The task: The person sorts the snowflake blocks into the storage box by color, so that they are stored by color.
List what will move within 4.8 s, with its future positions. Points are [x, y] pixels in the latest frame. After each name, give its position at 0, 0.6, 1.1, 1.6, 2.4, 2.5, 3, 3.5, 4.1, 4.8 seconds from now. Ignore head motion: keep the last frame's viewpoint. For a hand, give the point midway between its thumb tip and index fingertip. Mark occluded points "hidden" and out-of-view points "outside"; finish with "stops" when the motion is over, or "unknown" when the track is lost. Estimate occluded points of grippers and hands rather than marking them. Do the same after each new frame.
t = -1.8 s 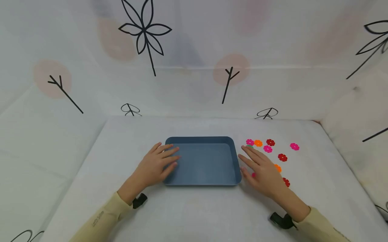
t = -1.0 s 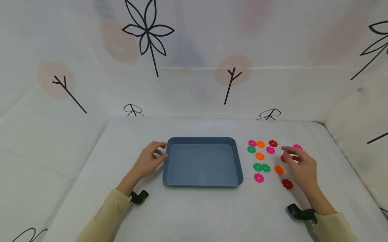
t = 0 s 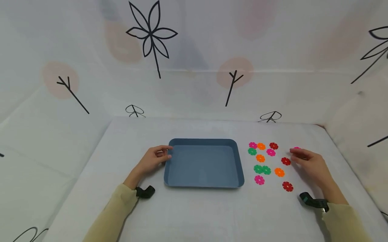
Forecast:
red snowflake block: [286, 161] [286, 161] [286, 160] [288, 160] [290, 161] [290, 160] [290, 158] [267, 144] [232, 143] [209, 148]
right hand: [297, 154] [294, 158] [294, 159] [294, 160] [294, 161] [294, 160] [295, 157] [275, 145] [239, 144] [214, 149]

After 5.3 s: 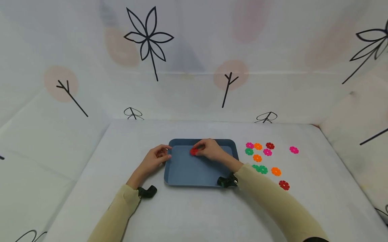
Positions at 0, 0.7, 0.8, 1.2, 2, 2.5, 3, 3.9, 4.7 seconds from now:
red snowflake block: [194, 152] [189, 152] [188, 152] [185, 151] stops
right hand: [200, 152] [194, 151] [194, 151] [192, 151] [189, 151] [194, 146] [222, 136] [277, 142] [276, 145]

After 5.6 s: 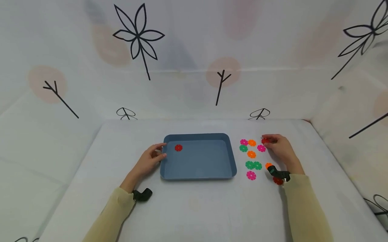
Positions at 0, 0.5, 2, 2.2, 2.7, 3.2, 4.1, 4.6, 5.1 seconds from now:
red snowflake block: [266, 141] [266, 140] [236, 135] [225, 135] [200, 141] [184, 147] [178, 154] stops
left hand: [171, 150] [171, 159] stops
right hand: [270, 141] [270, 141] [245, 132] [232, 133] [206, 138] [190, 144] [184, 150] stops

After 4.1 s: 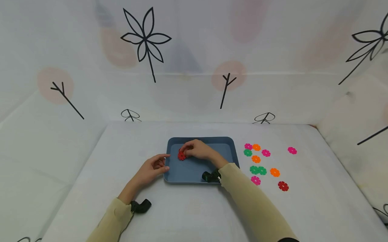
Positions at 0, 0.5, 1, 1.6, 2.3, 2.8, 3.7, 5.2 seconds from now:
right hand: [188, 153] [187, 155] [187, 155] [191, 146] [218, 137] [266, 151] [297, 183] [289, 187]

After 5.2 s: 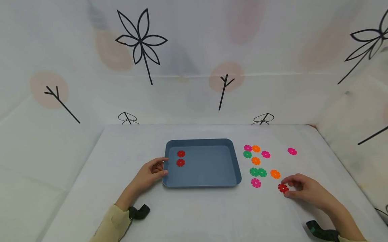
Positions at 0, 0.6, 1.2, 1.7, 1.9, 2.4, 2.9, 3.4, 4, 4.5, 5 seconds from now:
red snowflake block: [283, 188] [285, 189] [284, 190] [279, 184] [272, 178] [250, 170] [230, 163] [209, 159] [193, 162] [182, 169] [182, 172]
right hand: [290, 189] [291, 190] [291, 190] [287, 185] [279, 180] [256, 170] [236, 163] [215, 157] [198, 160] [187, 168] [186, 170]

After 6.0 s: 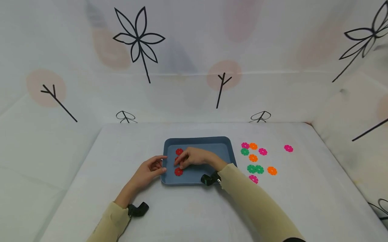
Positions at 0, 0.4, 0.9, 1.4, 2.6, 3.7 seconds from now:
right hand: [183, 167] [183, 165] [198, 150] [241, 137] [259, 147] [262, 143]

